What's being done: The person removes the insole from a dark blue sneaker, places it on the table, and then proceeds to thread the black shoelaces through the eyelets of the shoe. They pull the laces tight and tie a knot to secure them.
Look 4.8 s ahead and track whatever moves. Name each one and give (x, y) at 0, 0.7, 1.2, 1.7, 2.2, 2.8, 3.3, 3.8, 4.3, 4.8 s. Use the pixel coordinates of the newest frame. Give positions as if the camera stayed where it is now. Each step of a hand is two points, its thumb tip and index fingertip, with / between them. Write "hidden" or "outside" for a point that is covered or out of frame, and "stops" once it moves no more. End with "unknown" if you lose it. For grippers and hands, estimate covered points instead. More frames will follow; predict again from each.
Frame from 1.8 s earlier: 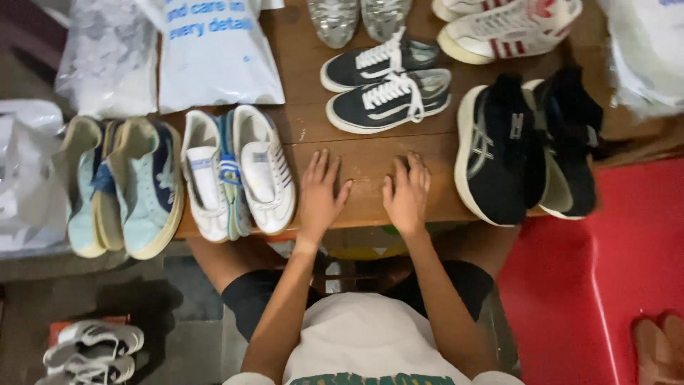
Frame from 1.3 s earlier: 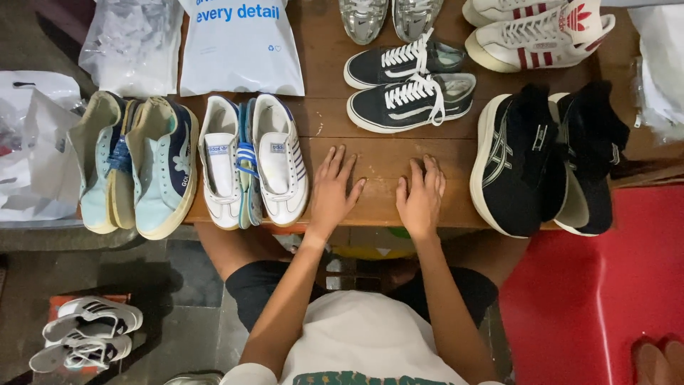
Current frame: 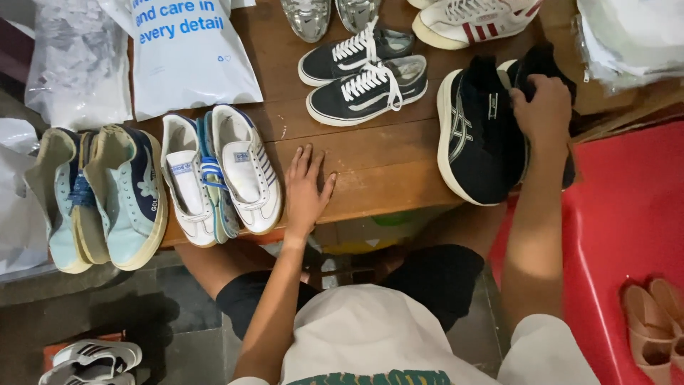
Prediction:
dark blue Asics sneaker: (476, 134) (476, 134) (481, 134) (404, 196) (335, 200) (326, 193) stops
dark blue Asics sneaker: (540, 75) (529, 100) (542, 99) (454, 160) (395, 177) (382, 189) (387, 185) stops
black Vans sneaker with white laces: (367, 92) (367, 92) (367, 92) (367, 92) (367, 92) (367, 92) (367, 92) (362, 94) (411, 62) (504, 129)
black Vans sneaker with white laces: (354, 56) (354, 56) (354, 56) (354, 56) (354, 56) (354, 56) (354, 56) (348, 57) (392, 7) (486, 87)
black insole with beige underside: hidden hidden hidden hidden (366, 222) (353, 192) stops
black insole with beige underside: hidden hidden hidden hidden (378, 225) (364, 205) stops
left hand: (333, 174)/(323, 152) (333, 174)/(324, 153) (332, 174)/(322, 153) (328, 178)/(321, 157) (327, 190)/(304, 163) (313, 185)/(295, 159) stops
right hand: (515, 89)/(532, 76) (481, 80)/(524, 85) (513, 97)/(518, 95) (437, 149)/(438, 154) (352, 161)/(362, 150) (348, 137)/(371, 135) (409, 57)/(402, 37) (402, 59)/(394, 65) (465, 23)/(453, 5) (551, 95)/(535, 80)

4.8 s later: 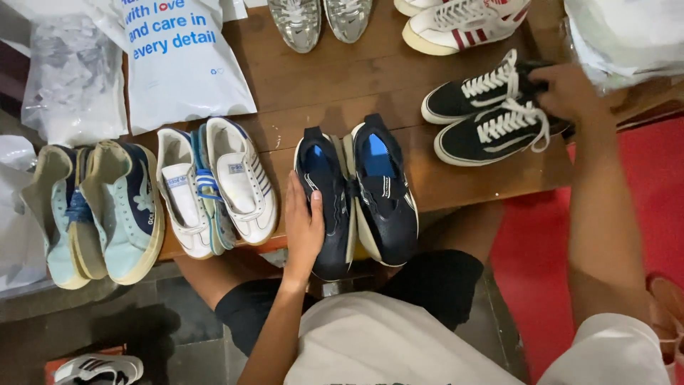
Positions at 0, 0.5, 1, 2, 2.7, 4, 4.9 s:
dark blue Asics sneaker: (327, 201) (327, 201) (326, 202) (327, 201) (324, 201) (326, 148) (329, 139)
dark blue Asics sneaker: (383, 192) (383, 192) (383, 192) (383, 192) (383, 192) (392, 155) (389, 154)
black Vans sneaker with white laces: (498, 133) (491, 137) (485, 139) (482, 125) (466, 131) stops
black Vans sneaker with white laces: (479, 92) (475, 97) (468, 101) (518, 113) (509, 123) stops
black insole with beige underside: (348, 198) (348, 198) (348, 198) (348, 198) (348, 198) (356, 162) (355, 162)
black insole with beige underside: (360, 212) (360, 212) (360, 212) (360, 212) (360, 212) (365, 176) (364, 178)
left hand: (315, 194)/(292, 172) (315, 193)/(292, 171) (315, 193)/(293, 171) (316, 193)/(293, 171) (323, 205)/(283, 174) (297, 174)/(306, 151) (344, 196)/(319, 156)
right hand: (543, 98)/(527, 83) (528, 105)/(513, 81) (513, 72)/(527, 95) (487, 87)/(509, 80) (416, 175)/(423, 126) (365, 149)/(356, 149) (361, 152)/(357, 156)

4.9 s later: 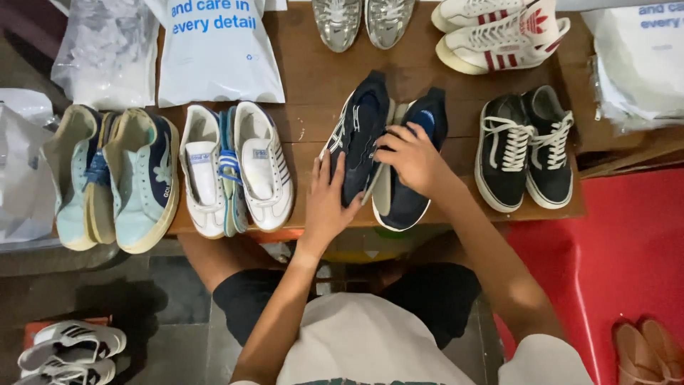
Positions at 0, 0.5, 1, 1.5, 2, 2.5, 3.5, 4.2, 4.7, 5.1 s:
dark blue Asics sneaker: (356, 139) (372, 96) (404, 65) (414, 72) stops
dark blue Asics sneaker: (411, 163) (411, 166) (408, 160) (399, 147) (393, 157) (350, 168) (352, 172) (351, 188) stops
black insole with beige underside: (378, 166) (374, 161) (365, 156) (349, 159) (504, 129) (502, 152) (414, 160) (439, 155) (456, 146) (419, 198)
black insole with beige underside: (385, 182) (384, 175) (371, 175) (372, 195) (497, 174) (513, 134) (440, 153) (406, 173) (463, 120) (426, 255)
black shoelace: hidden hidden hidden hidden (468, 129) (461, 158) (406, 154) (428, 152) (413, 164) (398, 196)
black shoelace: hidden hidden hidden hidden (480, 124) (472, 153) (417, 157) (438, 156) (423, 156) (409, 190)
left hand: (362, 197)/(344, 155) (345, 138)/(343, 99) (342, 86)/(361, 58) (334, 56)/(331, 31) (389, 136)/(354, 117) (339, 135)/(340, 111) (361, 127)/(346, 138) (406, 186)/(389, 157) (391, 190)/(395, 178) (365, 175)/(395, 175)
right hand: (385, 156)/(380, 160) (375, 170)/(378, 165) (365, 164)/(365, 162) (369, 164)/(358, 171) (559, 152)/(505, 131) (494, 161)/(513, 139) (430, 151)/(443, 141) (462, 152)/(473, 132) (465, 153)/(489, 129) (449, 194)/(453, 186)

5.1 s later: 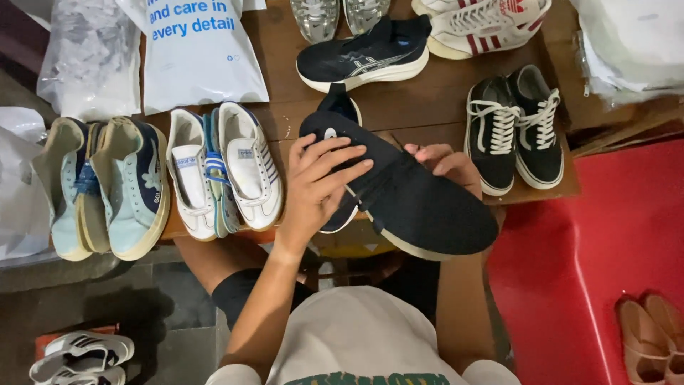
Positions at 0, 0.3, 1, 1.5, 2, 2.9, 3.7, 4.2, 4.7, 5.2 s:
black insole with beige underside: (401, 187) (399, 167) (337, 123) (339, 118) (328, 111) (309, 91) (318, 135) (238, 116) (135, 106) (166, 112)
black insole with beige underside: (411, 244) (412, 205) (359, 151) (359, 148) (351, 140) (336, 114) (343, 166) (260, 138) (174, 106) (199, 122)
black shoelace: (383, 187) (377, 174) (407, 163) (373, 178) (366, 178) (419, 156) (419, 156) (419, 156) (419, 156) (446, 77)
black shoelace: (392, 180) (384, 167) (338, 131) (322, 129) (320, 123) (298, 125) (397, 99) (401, 88) (465, 136) (513, 35)
left hand: (345, 167)/(374, 165) (340, 171)/(365, 154) (308, 156)/(324, 132) (280, 156)/(303, 130) (279, 146)/(298, 119) (269, 140)/(277, 111) (274, 164)/(296, 143) (203, 165)/(214, 137) (138, 173)/(120, 146) (167, 187)/(154, 161)
right hand: (435, 182)/(439, 173) (417, 183)/(412, 162) (428, 186)/(423, 189) (409, 181)/(414, 163) (372, 201)/(363, 187) (371, 147)/(368, 128) (433, 86)/(422, 88) (506, 85)/(495, 81) (553, 56)/(541, 52) (557, 3)/(550, 6)

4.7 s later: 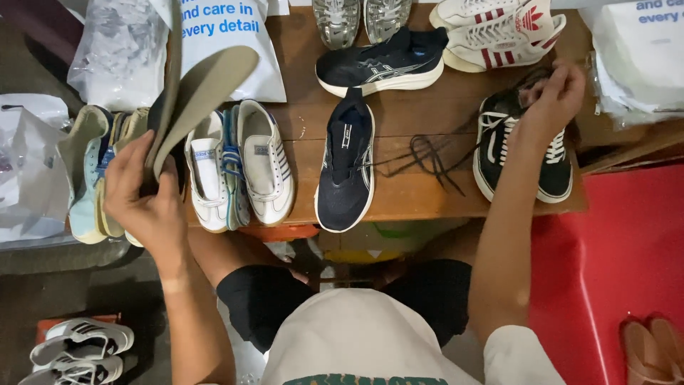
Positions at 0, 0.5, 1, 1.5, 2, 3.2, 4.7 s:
black insole with beige underside: (166, 96) (193, 105) (238, 140) (299, 147) (387, 175) (413, 211) (413, 169)
black insole with beige underside: (201, 98) (223, 115) (223, 103) (299, 145) (359, 177) (387, 209) (275, 220)
black shoelace: (430, 158) (460, 85) (440, 120) (411, 161) (423, 147) stops
black shoelace: (476, 144) (526, 47) (493, 61) (422, 140) (430, 118) stops
left hand: (163, 160)/(149, 133) (189, 175)/(178, 149) (242, 185)/(224, 168) (303, 190)/(298, 173) (367, 195)/(372, 179) (384, 206)/(369, 169) (253, 226)/(228, 214)
right hand: (565, 69)/(553, 65) (570, 19)/(563, 22) (513, 33)/(504, 29) (426, 140)/(431, 120) (401, 169)/(402, 143) (428, 205)/(427, 189) (381, 175)/(387, 178)

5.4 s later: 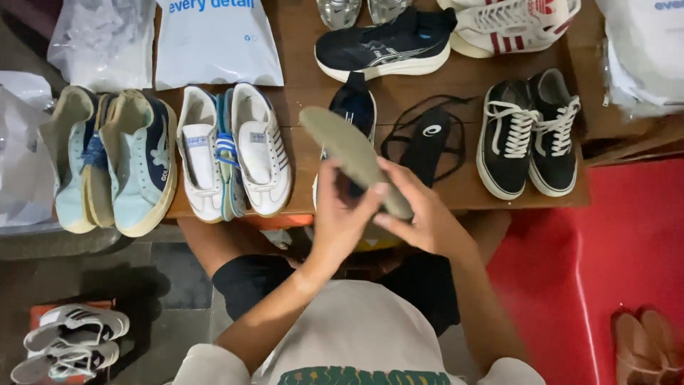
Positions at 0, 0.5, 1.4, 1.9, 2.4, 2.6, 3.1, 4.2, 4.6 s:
dark blue Asics sneaker: (385, 47) (385, 47) (395, 53) (392, 51) (393, 52) (394, 52) (392, 56) (399, 55) (398, 55)
black insole with beige underside: (356, 160) (394, 175) (485, 14) (468, 5) (490, 9) (497, 4) (481, 15) (471, 11) (470, 11)
left hand: (381, 188)/(354, 157) (372, 135)/(357, 116) (386, 26)/(406, 25) (390, 15)/(399, 16) (355, 78)/(367, 30) (357, 77)/(367, 29) (359, 76)/(367, 27) (366, 79)/(371, 28) (381, 29)/(411, 13)
right hand: (375, 220)/(378, 159) (409, 214)/(417, 158) outside outside (443, 37)/outside (440, 37)/outside (424, 50)/(415, 35) (433, 37)/(428, 18) (431, 35)/(427, 24)

